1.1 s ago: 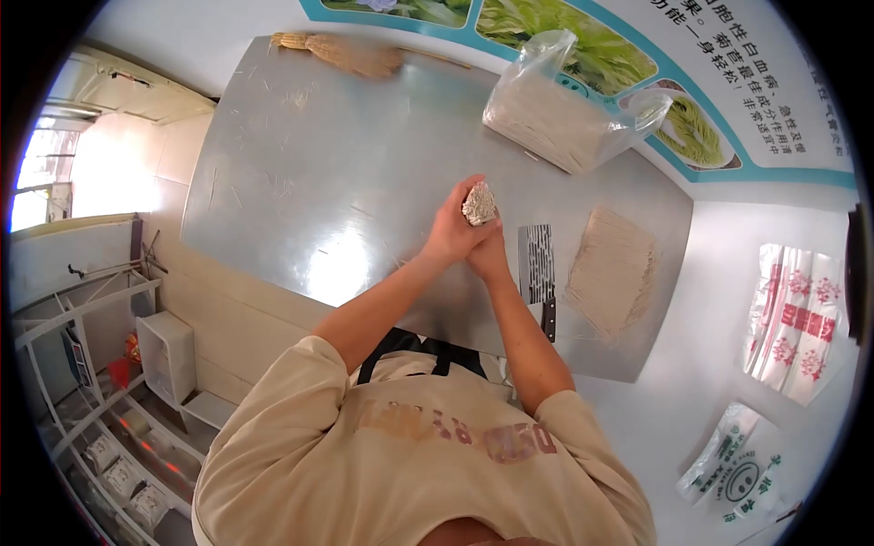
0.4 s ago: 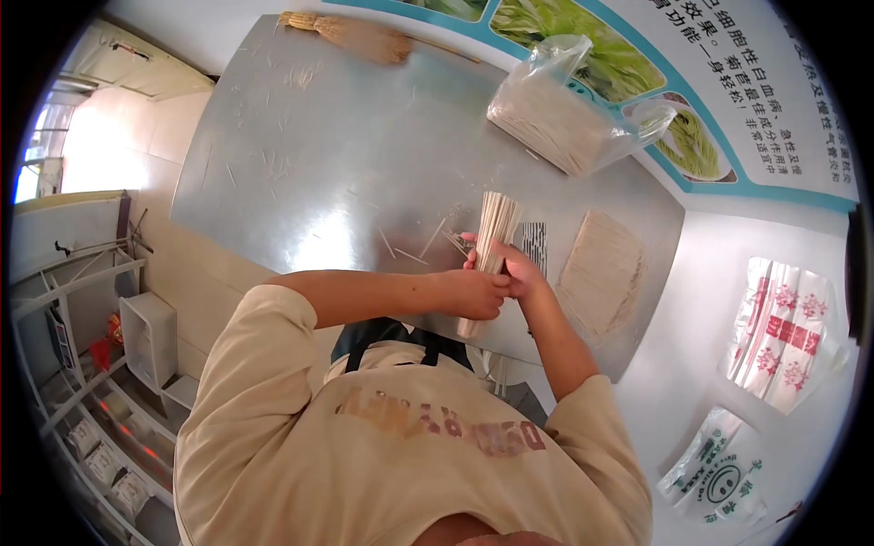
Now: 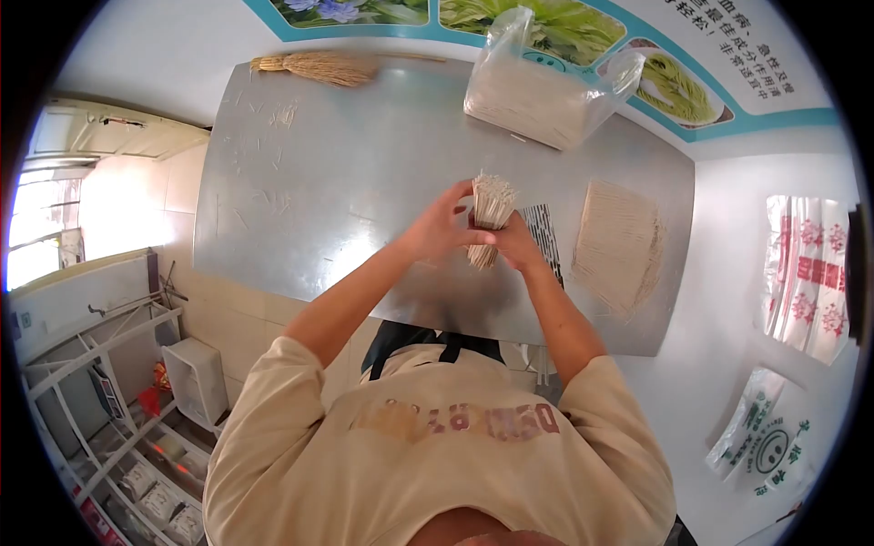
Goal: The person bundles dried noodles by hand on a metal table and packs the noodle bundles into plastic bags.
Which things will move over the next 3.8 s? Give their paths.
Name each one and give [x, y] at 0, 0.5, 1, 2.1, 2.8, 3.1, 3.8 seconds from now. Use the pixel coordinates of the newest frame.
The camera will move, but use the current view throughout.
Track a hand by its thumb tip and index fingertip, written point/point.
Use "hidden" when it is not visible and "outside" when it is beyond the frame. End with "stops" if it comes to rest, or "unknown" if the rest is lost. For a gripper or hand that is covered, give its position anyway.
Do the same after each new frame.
bundle of dried noodles: [488, 221] [481, 225] [543, 181] [554, 176] [559, 33] [544, 73] hidden
clear plastic bag of noodles: [535, 93] [535, 93] [535, 93] [535, 93] [546, 80] [543, 72] [541, 64]
left hand: [488, 232]/[480, 185] [487, 243]/[511, 197] [532, 208]/[524, 151] [460, 172]/[500, 187] [509, 26]/[505, 33] [505, 20]/[502, 27] [489, 47]/[477, 37]
right hand: [474, 230]/[472, 211] [467, 239]/[467, 219] [538, 163]/[536, 151] [554, 162]/[560, 155] [562, 48]/[562, 35] [559, 81]/[550, 70] [585, 96]/[589, 82]

